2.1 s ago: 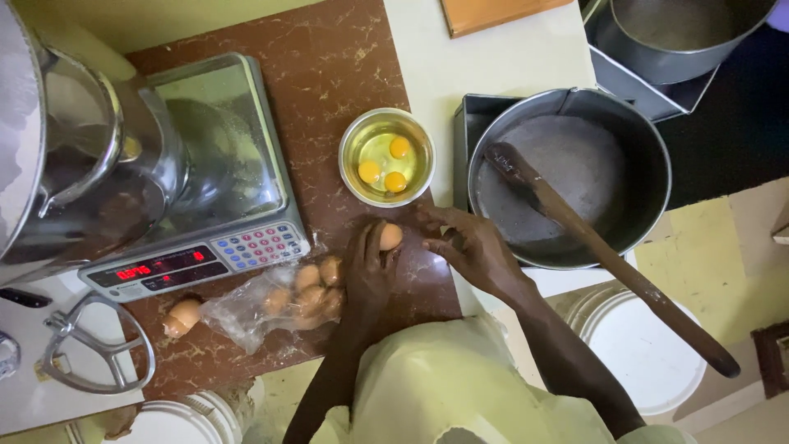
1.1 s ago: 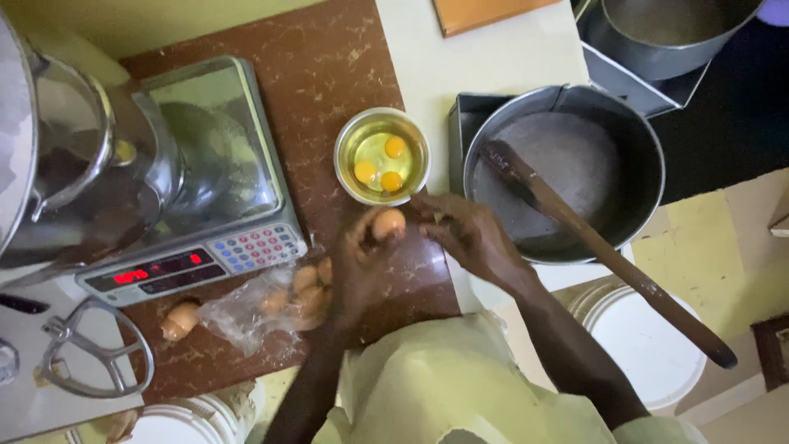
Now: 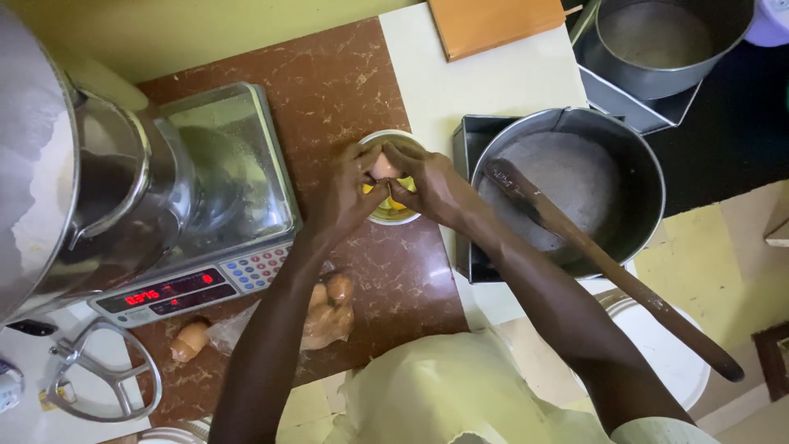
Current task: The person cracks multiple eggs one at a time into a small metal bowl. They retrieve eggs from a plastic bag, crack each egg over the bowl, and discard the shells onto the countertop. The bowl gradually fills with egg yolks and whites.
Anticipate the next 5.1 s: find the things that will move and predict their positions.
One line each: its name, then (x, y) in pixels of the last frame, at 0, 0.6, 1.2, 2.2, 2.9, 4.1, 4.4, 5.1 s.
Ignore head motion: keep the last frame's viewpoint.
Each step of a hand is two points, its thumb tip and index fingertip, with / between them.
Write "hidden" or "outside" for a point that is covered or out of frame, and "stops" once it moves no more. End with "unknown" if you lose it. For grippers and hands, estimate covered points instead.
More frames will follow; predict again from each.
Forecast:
brown egg: (385, 166) (387, 157) (393, 155) (244, 307) (170, 357) hidden hidden hidden
brown egg: hidden hidden hidden hidden hidden hidden (251, 341) (373, 269)
clear plastic bag of eggs: (296, 318) (296, 318) (296, 318) (296, 318) (296, 318) (286, 329) (270, 349) (298, 335)
left hand: (391, 188)/(383, 148) (376, 180)/(387, 140) (372, 173)/(360, 137) (272, 308)/(227, 292) (173, 354)/(152, 350) (305, 326)/(302, 307) (276, 348)/(251, 317) (383, 280)/(367, 252)
right hand: (388, 183)/(372, 141) (403, 166)/(376, 129) (420, 168)/(416, 132) (345, 300)/(333, 229) (193, 346)/(192, 339) (345, 326)/(329, 291) (346, 327)/(333, 289) (412, 256)/(393, 250)

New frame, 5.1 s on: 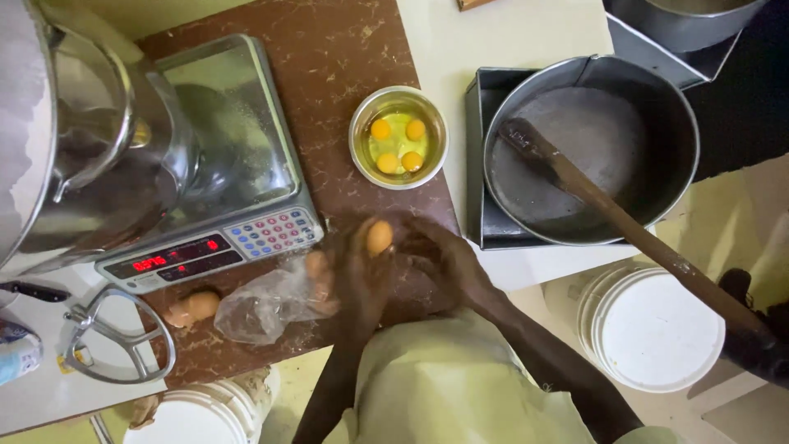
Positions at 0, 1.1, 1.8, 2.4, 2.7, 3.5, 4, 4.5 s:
brown egg: (378, 237) (402, 191) (396, 161) (402, 153) (394, 145) (397, 136) stops
left hand: (389, 248)/(372, 219) (392, 201)/(388, 175) (396, 173)/(391, 143) (395, 169)/(397, 138) (390, 168)/(390, 126) (391, 154)/(394, 108) (396, 155)/(395, 116) (392, 153)/(399, 113)
right hand: (418, 222)/(400, 217) (422, 205)/(419, 166) (407, 169)/(403, 137) (401, 167)/(402, 122) (401, 162)/(391, 121) (405, 156)/(392, 116) (396, 151)/(383, 110) (392, 151)/(382, 105)

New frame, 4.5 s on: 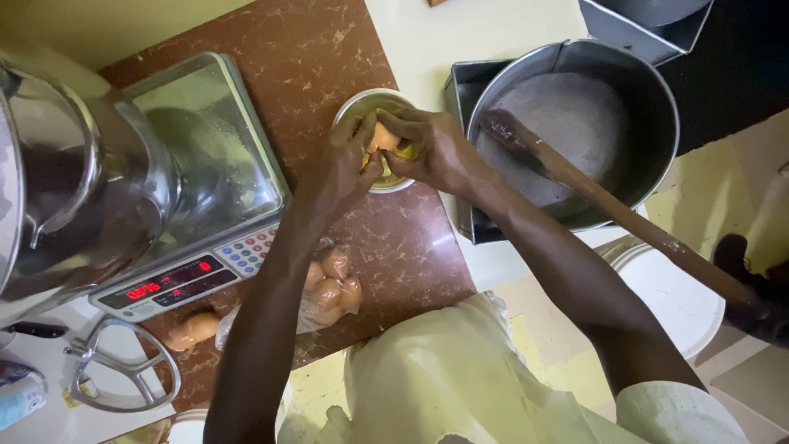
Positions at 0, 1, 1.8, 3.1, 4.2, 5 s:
brown egg: (383, 137) (381, 125) (361, 145) (191, 365) (177, 335) hidden
clear plastic bag of eggs: (311, 297) (311, 297) (311, 297) (311, 297) (311, 297) (290, 316)
left hand: (378, 156)/(380, 115) (355, 146)/(368, 104) (343, 148)/(343, 118) (215, 361)/(148, 358) (185, 338)/(166, 320) (308, 324)/(309, 315)
right hand: (377, 155)/(362, 110) (395, 133)/(371, 106) (369, 167)/(364, 119) (204, 375)/(179, 353) (194, 349)/(167, 316) (363, 312)/(363, 278)

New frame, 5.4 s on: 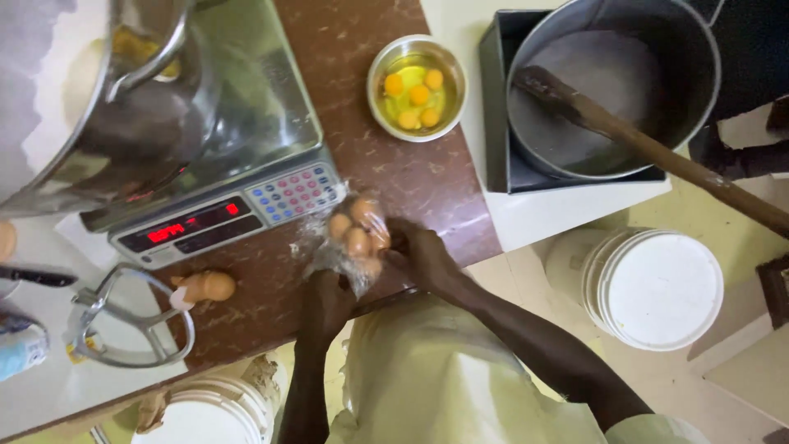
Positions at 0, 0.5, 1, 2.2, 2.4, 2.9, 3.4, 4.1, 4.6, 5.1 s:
brown egg: hidden hidden hidden (402, 194) (396, 186) (409, 171) (407, 163) (430, 171) (434, 101) (427, 66)
clear plastic bag of eggs: (349, 239) (341, 238) (325, 249) (321, 259) stops
left hand: (351, 280)/(345, 300) (345, 292)/(348, 289) (317, 293)/(309, 286) (422, 202)/(395, 180) (407, 193)/(384, 164) (421, 178)/(399, 155) (411, 166)/(387, 148) (432, 186)/(424, 156) (428, 108)/(412, 91) (429, 85)/(419, 50)
right hand: (378, 256)/(380, 225) (395, 246)/(390, 216) (413, 207)/(410, 208) (439, 195)/(433, 179) (438, 197)/(438, 176) (434, 187)/(435, 153) (448, 186)/(444, 156) (462, 127)/(459, 96) (450, 86)/(432, 62) (428, 74)/(421, 32)

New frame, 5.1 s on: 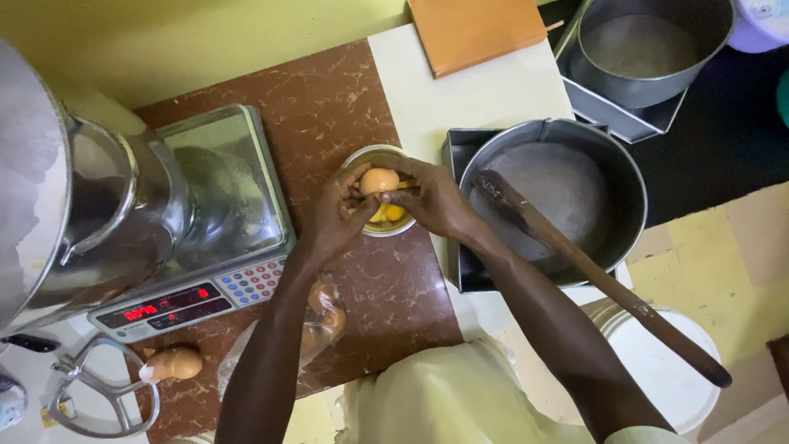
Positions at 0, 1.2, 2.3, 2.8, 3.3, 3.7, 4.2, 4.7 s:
brown egg: (378, 183) (371, 161) (369, 164) (337, 232) (159, 358) (163, 340) (141, 360) (140, 360)
left hand: (381, 198)/(376, 164) (376, 173)/(370, 151) (357, 183)/(341, 149) (319, 264)/(280, 240) (139, 379)/(93, 390) (152, 364)/(127, 370) (167, 369)/(148, 363) (200, 345)/(184, 334)
right hand: (376, 194)/(372, 158) (387, 172)/(363, 144) (392, 185)/(385, 149) (335, 263)/(337, 233) (278, 366)/(261, 309) (368, 342)/(364, 302) (380, 323)/(377, 289) (348, 300)/(334, 268)

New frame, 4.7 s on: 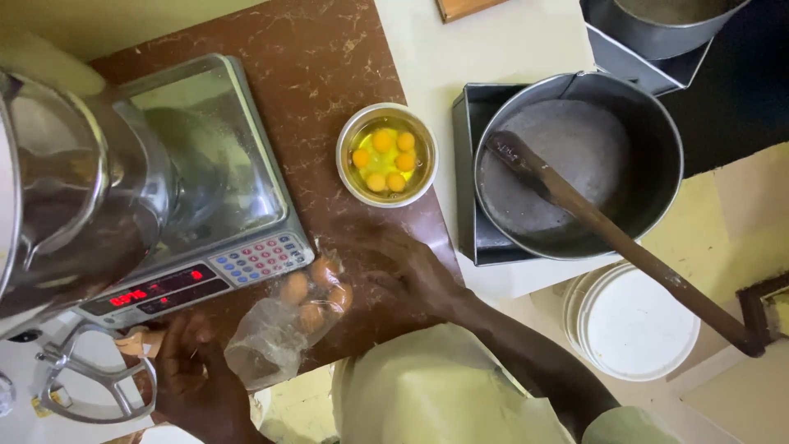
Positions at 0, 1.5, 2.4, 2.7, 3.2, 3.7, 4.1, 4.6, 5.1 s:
brown egg: (311, 317) (311, 317) (311, 317) (311, 317) (311, 317) (316, 313) (304, 333) (228, 399) (378, 270)
clear plastic bag of eggs: (287, 316) (287, 316) (287, 316) (287, 316) (287, 316) (309, 300) (301, 319) (290, 342) (290, 342)
left hand: (201, 328)/(182, 317) (236, 309)/(218, 293) (240, 308)/(219, 293) (238, 310)/(217, 293) (226, 362)/(212, 353) (313, 334)/(316, 343) (314, 337)/(311, 368) (259, 397)/(229, 380) (391, 275)/(367, 249)
right hand: (362, 274)/(346, 241) (359, 279)/(355, 226) (377, 264)/(405, 189) (385, 248)/(416, 173) (378, 293)/(369, 243) (346, 361)/(326, 325) (344, 368)/(327, 329) (358, 363)/(333, 327) (402, 314)/(391, 269)

